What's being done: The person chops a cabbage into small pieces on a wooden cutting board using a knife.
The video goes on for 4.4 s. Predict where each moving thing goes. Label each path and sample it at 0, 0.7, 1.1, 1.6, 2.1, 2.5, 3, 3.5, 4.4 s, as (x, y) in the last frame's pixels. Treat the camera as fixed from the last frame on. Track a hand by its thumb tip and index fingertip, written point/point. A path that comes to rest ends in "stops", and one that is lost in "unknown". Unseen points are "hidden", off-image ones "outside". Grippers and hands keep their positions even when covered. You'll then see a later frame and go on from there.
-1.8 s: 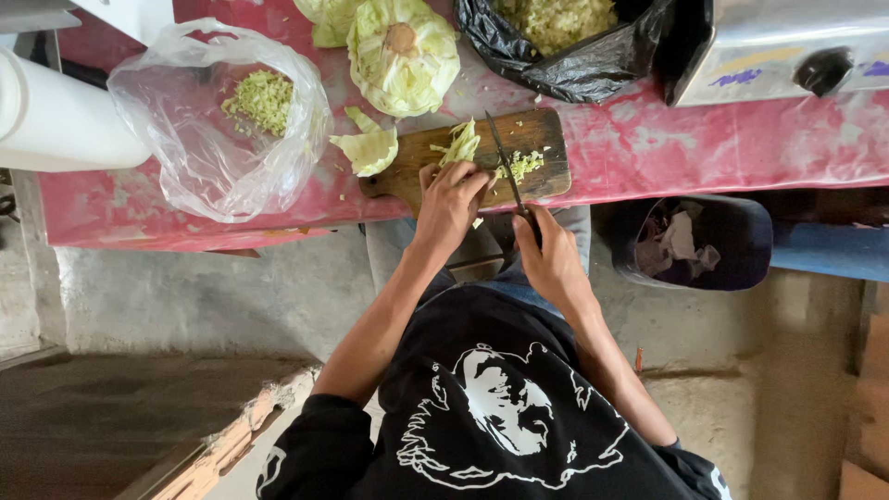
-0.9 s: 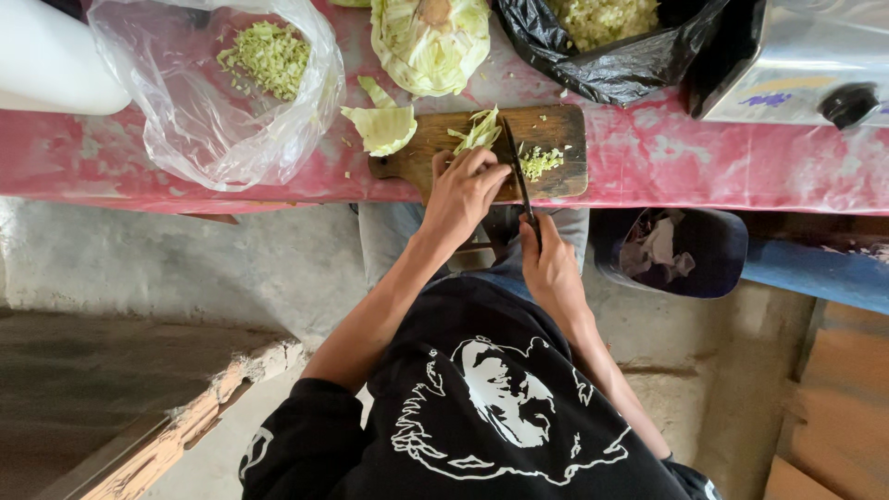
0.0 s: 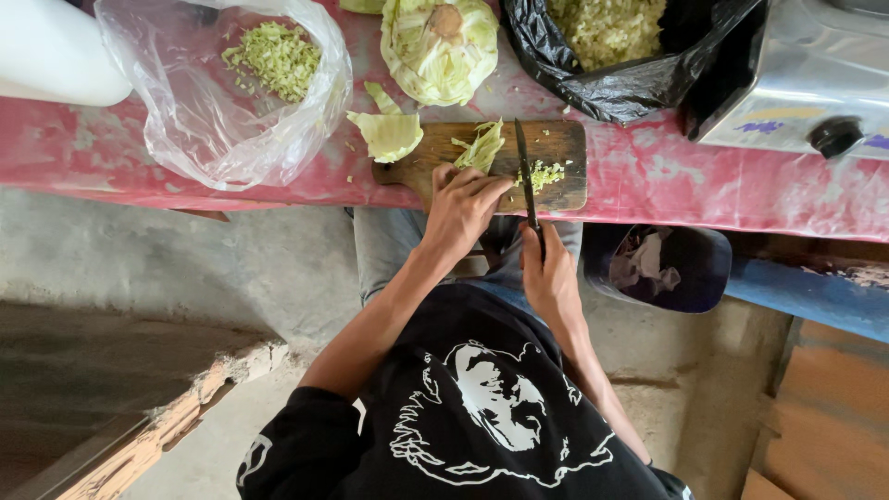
bunch of cabbage strips: (482, 147) (482, 147) (482, 147) (482, 147) (482, 147) (482, 147) (488, 142) (497, 147) (498, 158)
left hand: (499, 195)/(508, 182) (501, 190)/(506, 174) (502, 191)/(506, 178) (501, 191)/(506, 179) (502, 191)/(505, 180) (501, 193)/(511, 176) (500, 175)/(497, 149) (488, 173)/(498, 157) (491, 181)/(491, 146)

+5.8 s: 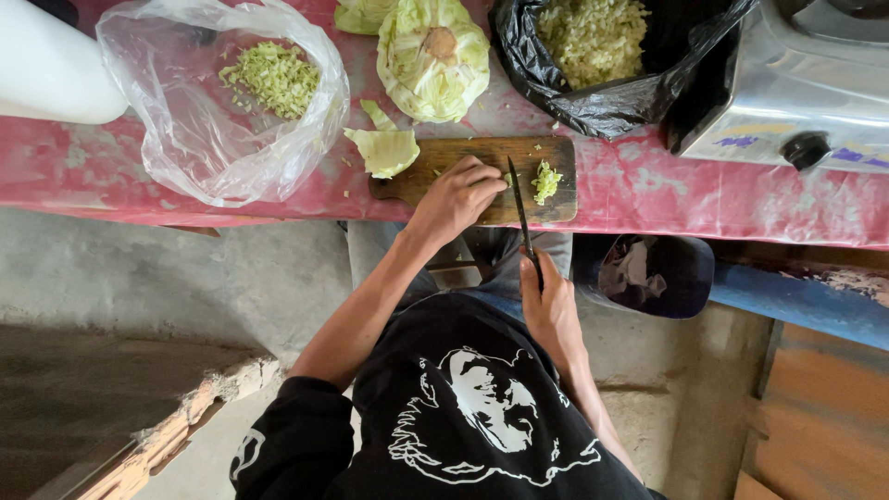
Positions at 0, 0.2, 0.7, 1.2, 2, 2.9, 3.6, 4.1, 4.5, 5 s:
black-handled knife: (522, 219) (520, 214) (524, 210) (526, 194) (516, 200) (520, 198) (513, 202) (516, 192) (508, 202) (527, 194)
right hand: (526, 261)/(525, 252) (521, 249)/(520, 242) (525, 251)/(522, 257) (525, 235)/(522, 230) (516, 241)/(516, 242) (519, 237)/(518, 239) (514, 238)/(513, 237) (514, 230)/(516, 229) (508, 240)/(511, 244) (523, 232)/(523, 235)

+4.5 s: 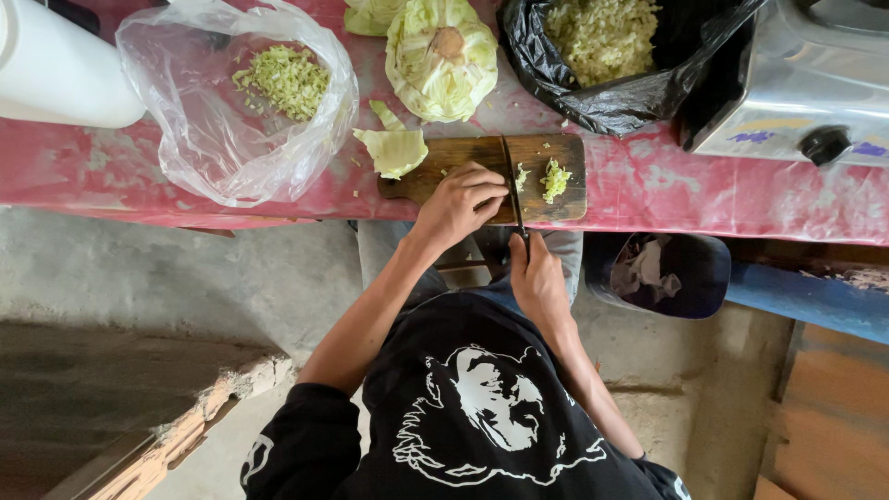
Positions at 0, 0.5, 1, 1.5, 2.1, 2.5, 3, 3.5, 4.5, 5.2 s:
black-handled knife: (515, 200) (533, 191) (513, 196) (513, 196) (514, 199) (514, 190) (508, 197) (519, 197) (505, 195) (505, 194)

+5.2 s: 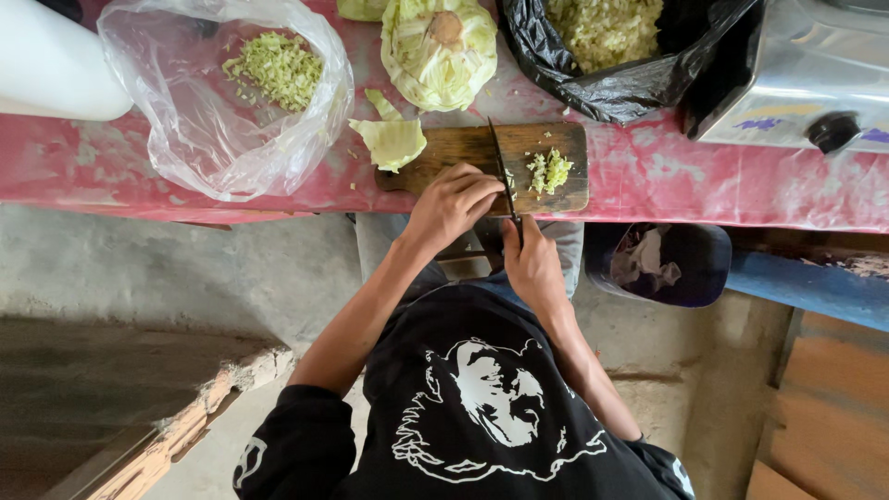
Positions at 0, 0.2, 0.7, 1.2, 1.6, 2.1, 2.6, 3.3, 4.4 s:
black-handled knife: (506, 183) (508, 186) (502, 187) (538, 183) (531, 190) (514, 205) (513, 187) (509, 185) (517, 194)
right hand: (508, 224)/(514, 226) (511, 227)/(513, 228) (503, 228)/(511, 229) (534, 218)/(538, 225) (532, 236)/(540, 210) (519, 254)/(527, 218) (516, 229)/(523, 196) (514, 231)/(520, 198) (520, 239)/(526, 206)

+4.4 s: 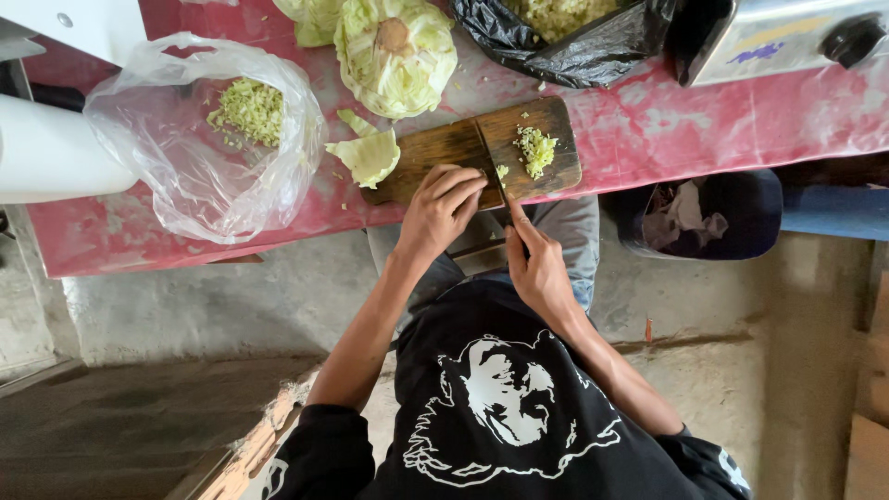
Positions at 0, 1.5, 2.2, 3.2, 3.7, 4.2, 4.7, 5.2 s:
black-handled knife: (500, 185) (499, 192) (495, 188) (519, 176) (506, 191) (503, 180) (500, 190) (505, 183)
right hand: (510, 231)/(512, 195) (507, 239)/(509, 198) (503, 235)/(507, 195) (527, 223)/(530, 186) (515, 238)/(519, 199) (515, 228)/(516, 187) stops

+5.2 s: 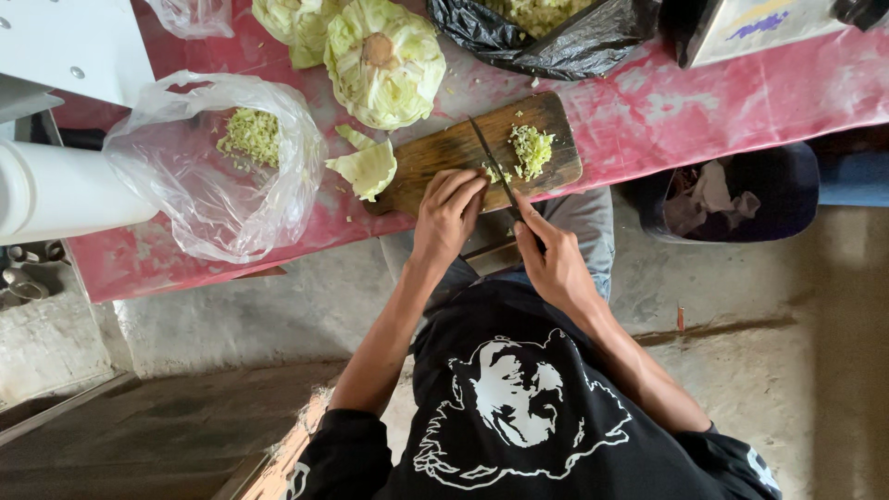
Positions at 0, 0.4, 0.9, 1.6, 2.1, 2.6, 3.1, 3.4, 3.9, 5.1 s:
black-handled knife: (504, 181) (498, 186) (521, 174) (505, 190) (500, 177) (501, 185) (497, 183) (493, 177) (514, 173) (511, 183)

